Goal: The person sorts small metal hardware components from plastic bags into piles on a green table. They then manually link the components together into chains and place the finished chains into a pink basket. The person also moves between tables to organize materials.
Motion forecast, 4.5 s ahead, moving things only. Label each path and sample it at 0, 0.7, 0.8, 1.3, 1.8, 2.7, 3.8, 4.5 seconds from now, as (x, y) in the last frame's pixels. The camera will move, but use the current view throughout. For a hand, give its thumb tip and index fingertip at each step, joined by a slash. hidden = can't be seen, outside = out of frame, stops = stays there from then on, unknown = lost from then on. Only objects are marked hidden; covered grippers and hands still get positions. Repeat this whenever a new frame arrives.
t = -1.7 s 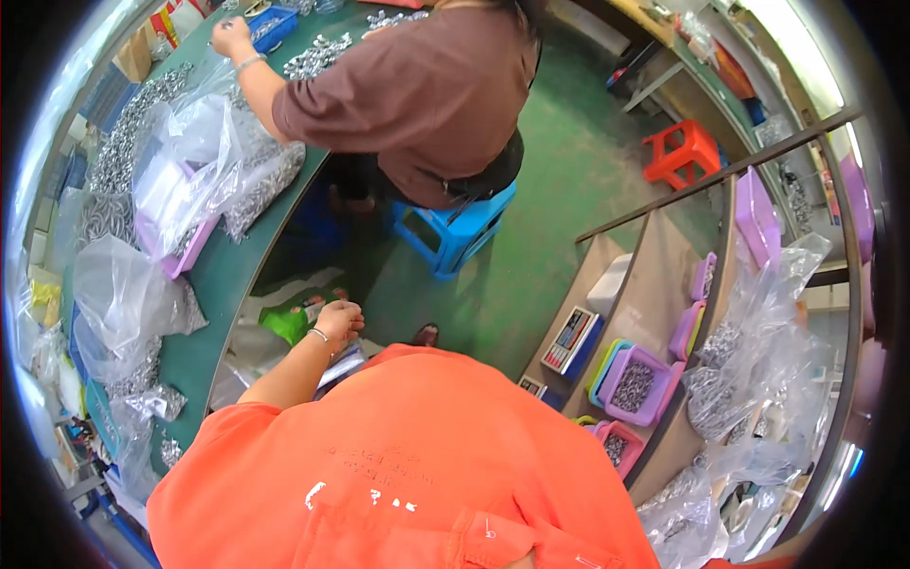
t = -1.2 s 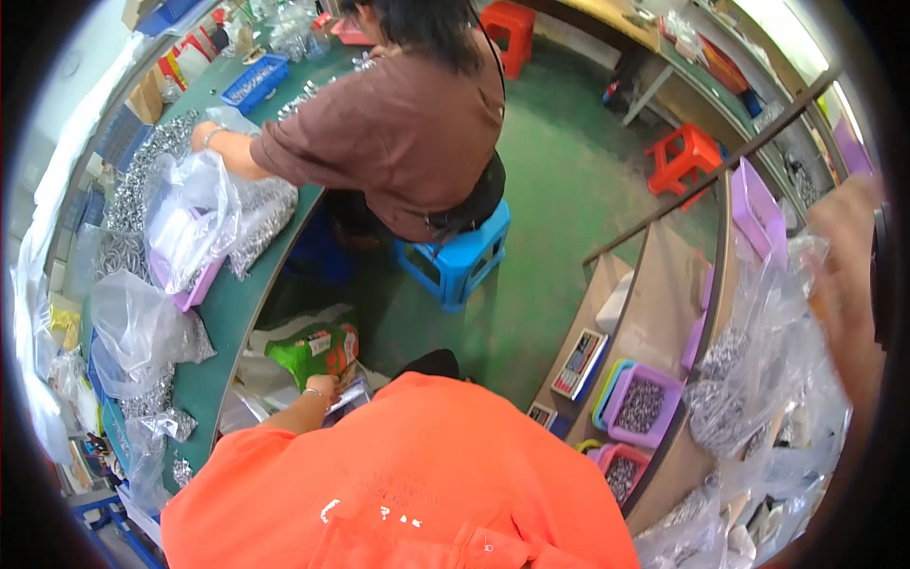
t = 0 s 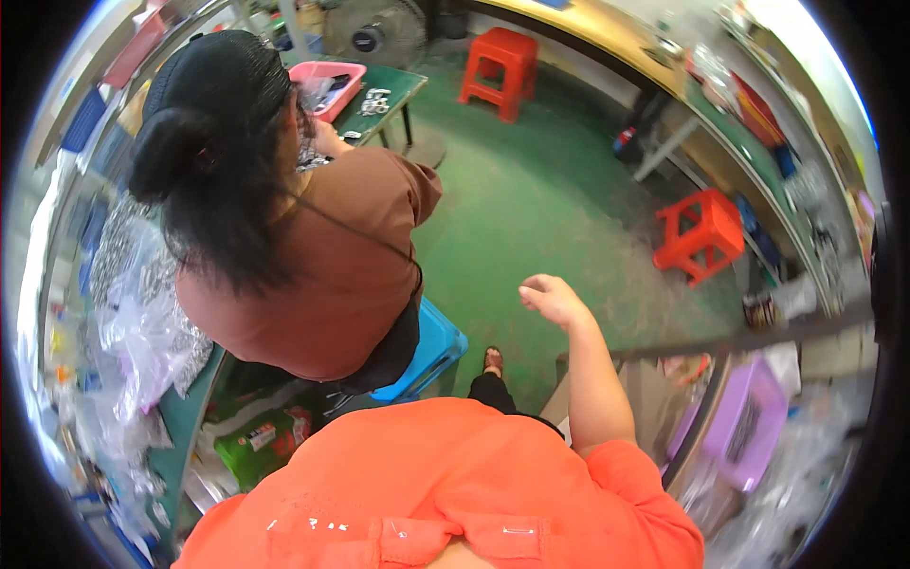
short silver metal link chain: hidden hidden hidden hidden hidden (343, 124) (331, 134) (362, 121)
left hand: (318, 436)/(316, 436) (413, 450)/(412, 455) (435, 440)/(431, 444) (492, 357)/(499, 361) (490, 313)/(492, 313) (546, 281)/(553, 285) (402, 139)/(389, 144) (360, 112)/(353, 117)
right hand: (521, 293)/(524, 290) (599, 289)/(600, 292) (608, 292)/(614, 295) (602, 176)/(601, 179) (479, 127)/(477, 130) (307, 132)/(292, 123) (335, 121)/(325, 125) (366, 108)/(354, 112)

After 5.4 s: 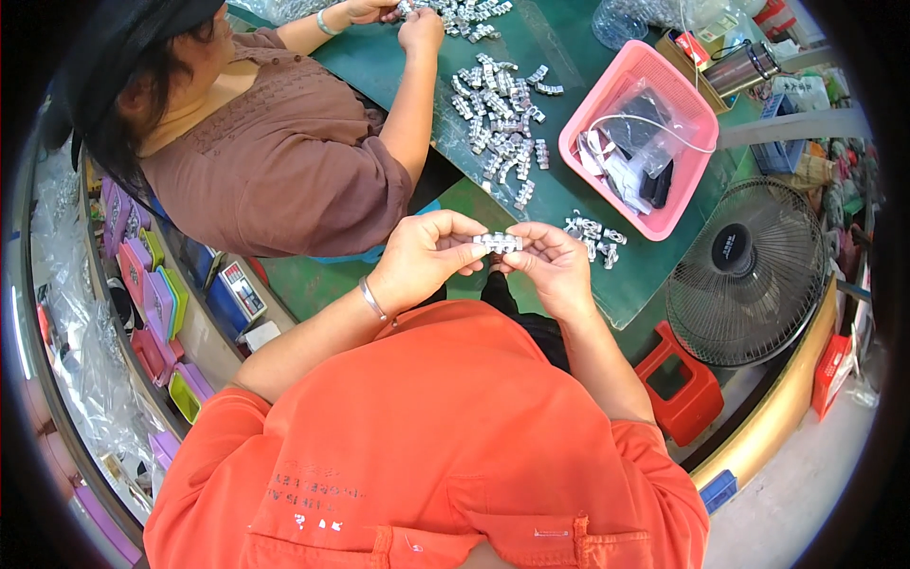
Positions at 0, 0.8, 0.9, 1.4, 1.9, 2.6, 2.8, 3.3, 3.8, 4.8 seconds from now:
short silver metal link chain: (498, 243) (492, 250) (491, 251) (465, 255) (468, 260) (478, 277) (478, 279) (478, 282) (473, 279) (469, 285)
short silver metal link chain: (525, 195) (525, 195) (525, 195) (525, 195) (501, 200) (487, 251) (486, 253) (487, 254) (481, 258) (473, 262)
left hand: (480, 247)/(484, 237) (475, 255)/(480, 240) (474, 255)/(480, 241) (447, 246)/(454, 240) (451, 247)/(456, 243) (467, 254)/(472, 248) (466, 255)/(473, 249) (465, 261)/(472, 254) (462, 263)/(467, 254) (458, 264)/(463, 258)
right hand: (508, 252)/(507, 230) (504, 261)/(503, 240) (503, 263)/(502, 242) (527, 212)/(542, 195) (514, 225)/(520, 197) (502, 265)/(525, 229) (501, 267)/(524, 231) (499, 267)/(510, 230) (502, 263)/(498, 239) (498, 263)/(491, 249)

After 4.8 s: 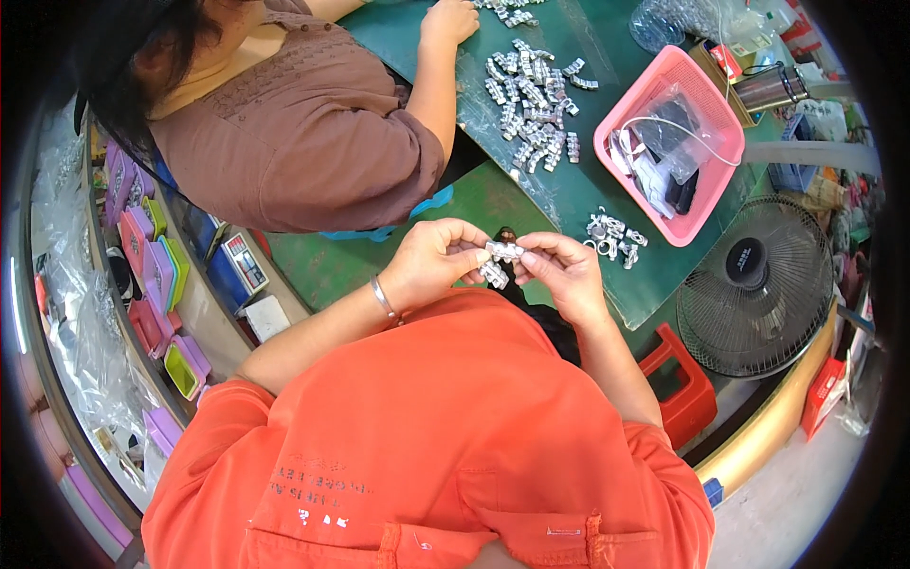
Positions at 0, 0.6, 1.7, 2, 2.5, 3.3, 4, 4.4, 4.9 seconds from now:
short silver metal link chain: (505, 252) (557, 182) stops
short silver metal link chain: (553, 155) (553, 155) (509, 225) (504, 242) (502, 247) (502, 250) (505, 249) (511, 250) (500, 233)
left hand: (486, 253)/(491, 247) (478, 250)/(480, 249) (477, 243)/(484, 218) (487, 246)/(495, 234) (487, 250)/(495, 239) (488, 252)/(495, 244) (489, 252)/(496, 243) (495, 256)/(502, 246) (478, 245)/(484, 236)
right hand: (526, 254)/(520, 239) (567, 189)/(571, 179) (535, 224)/(523, 221) unknown

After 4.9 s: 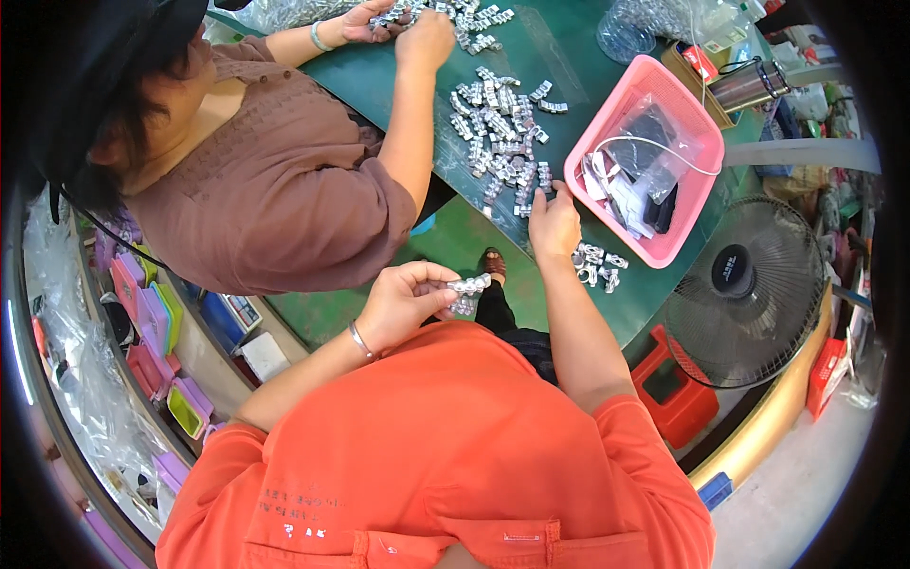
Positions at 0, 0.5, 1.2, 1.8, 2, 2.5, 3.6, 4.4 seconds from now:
short silver metal link chain: (464, 304) (464, 306) (472, 324) (473, 324) (470, 309) (512, 207) hidden hidden
short silver metal link chain: (471, 286) (474, 286) (480, 302) (483, 304) (476, 287) (511, 192) hidden hidden
short silver metal link chain: (545, 175) (532, 207) (488, 289) (492, 284) (533, 215) (550, 186) (550, 186) hidden
left hand: (453, 294)/(458, 283) (454, 291)/(461, 280) (466, 304)/(472, 295) (466, 302)/(474, 295) (458, 290)/(464, 283) (498, 200)/(498, 192) (362, 334)/(359, 322) (335, 407)/(335, 403)
right hand: (542, 194)/(556, 188) (538, 217)/(541, 210) (515, 279)/(505, 269) (522, 269)/(509, 262) (546, 221)/(541, 215) (552, 230)/(552, 218) (533, 210)/(543, 187) (346, 314)/(345, 308)

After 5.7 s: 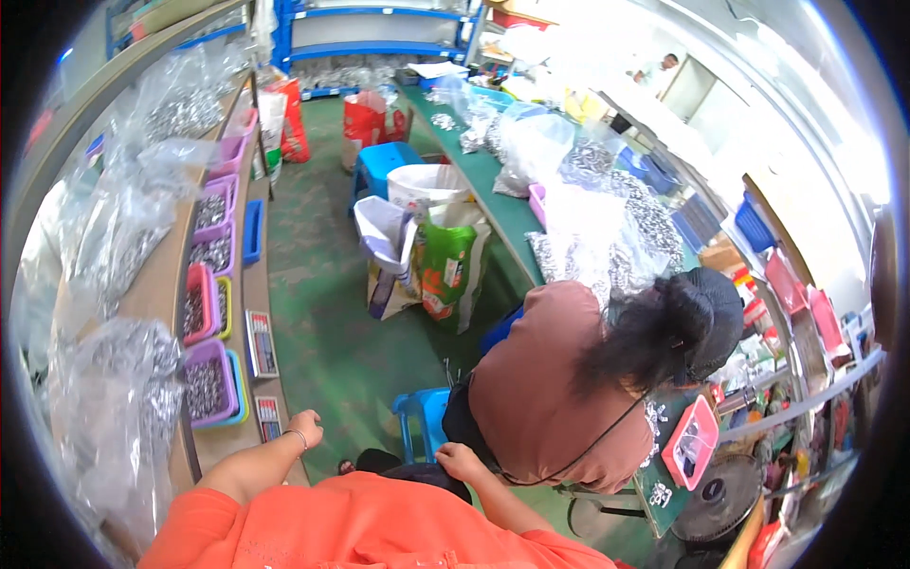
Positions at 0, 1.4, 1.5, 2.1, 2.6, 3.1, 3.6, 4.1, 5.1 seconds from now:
blue plastic stool: (387, 164) (387, 164) (387, 164) (387, 164) (387, 164) (388, 158) (368, 168) (381, 156) (410, 129)
white woven sack: (428, 186) (428, 186) (428, 186) (428, 186) (428, 186) (428, 186) (428, 186) (428, 186) (433, 223)
left hand: (322, 431)/(319, 421) (308, 185)/(309, 185) (311, 175)/(311, 174) (286, 174)/(285, 178) (417, 113)/(423, 114) (426, 131)/(446, 128) (422, 130)/(442, 130) (422, 129)/(440, 130) (435, 133)/(455, 126)
right hand: (436, 453)/(438, 453) (359, 193)/(362, 202) (365, 181)/(368, 190) (415, 136)/(418, 140) (425, 138)/(450, 139) (407, 164)/(410, 165) (405, 190)/(407, 193) (407, 187)/(409, 191) (424, 214)/(435, 218)

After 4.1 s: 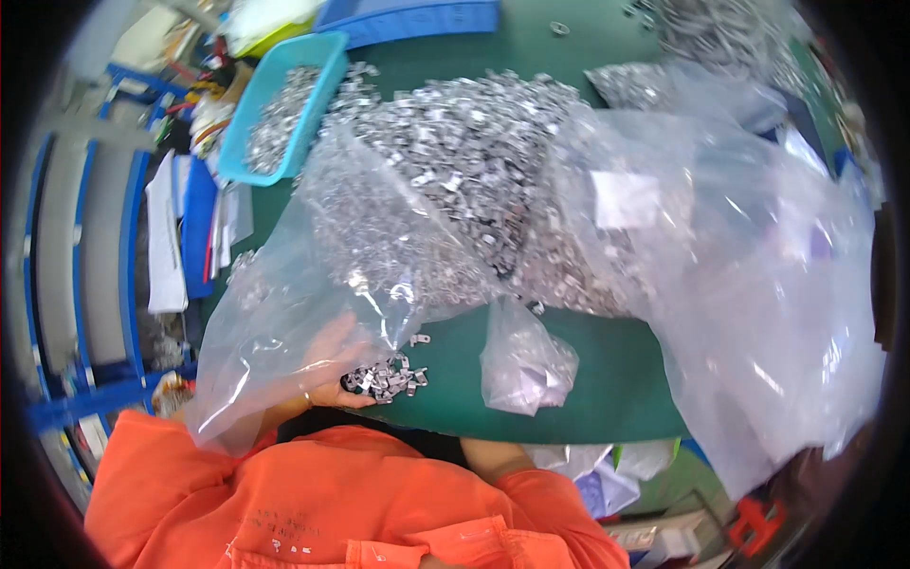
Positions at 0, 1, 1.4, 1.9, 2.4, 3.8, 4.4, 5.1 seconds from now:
blue plastic stool: (389, 434) (362, 421) hidden hidden hidden hidden hidden hidden
white woven sack: (569, 458) (579, 429) (533, 440) (541, 431) (544, 469) stops
large clear plastic bag of metal pins: (355, 263) (355, 263) (355, 263) (355, 263) (355, 263) (435, 182) (411, 189) (460, 145)
small pile of metal clips: (384, 378) (384, 378) (384, 378) (384, 378) (380, 372) (368, 364) (368, 363) (382, 365)
left hand: (368, 400)/(368, 342) (395, 383)/(380, 320) (396, 378)/(377, 312) (378, 358)/(368, 305) (354, 339)/(360, 298) (440, 129)/(422, 86) (425, 123)/(409, 108) (392, 43)/(397, 26)
right hand: (453, 381)/(453, 369) (589, 451)/(614, 446) (481, 422)/(481, 403) (503, 429)/(517, 416) (436, 441)/(466, 426) (368, 388)/(399, 346) (366, 387)/(392, 344) (406, 391)/(464, 362)

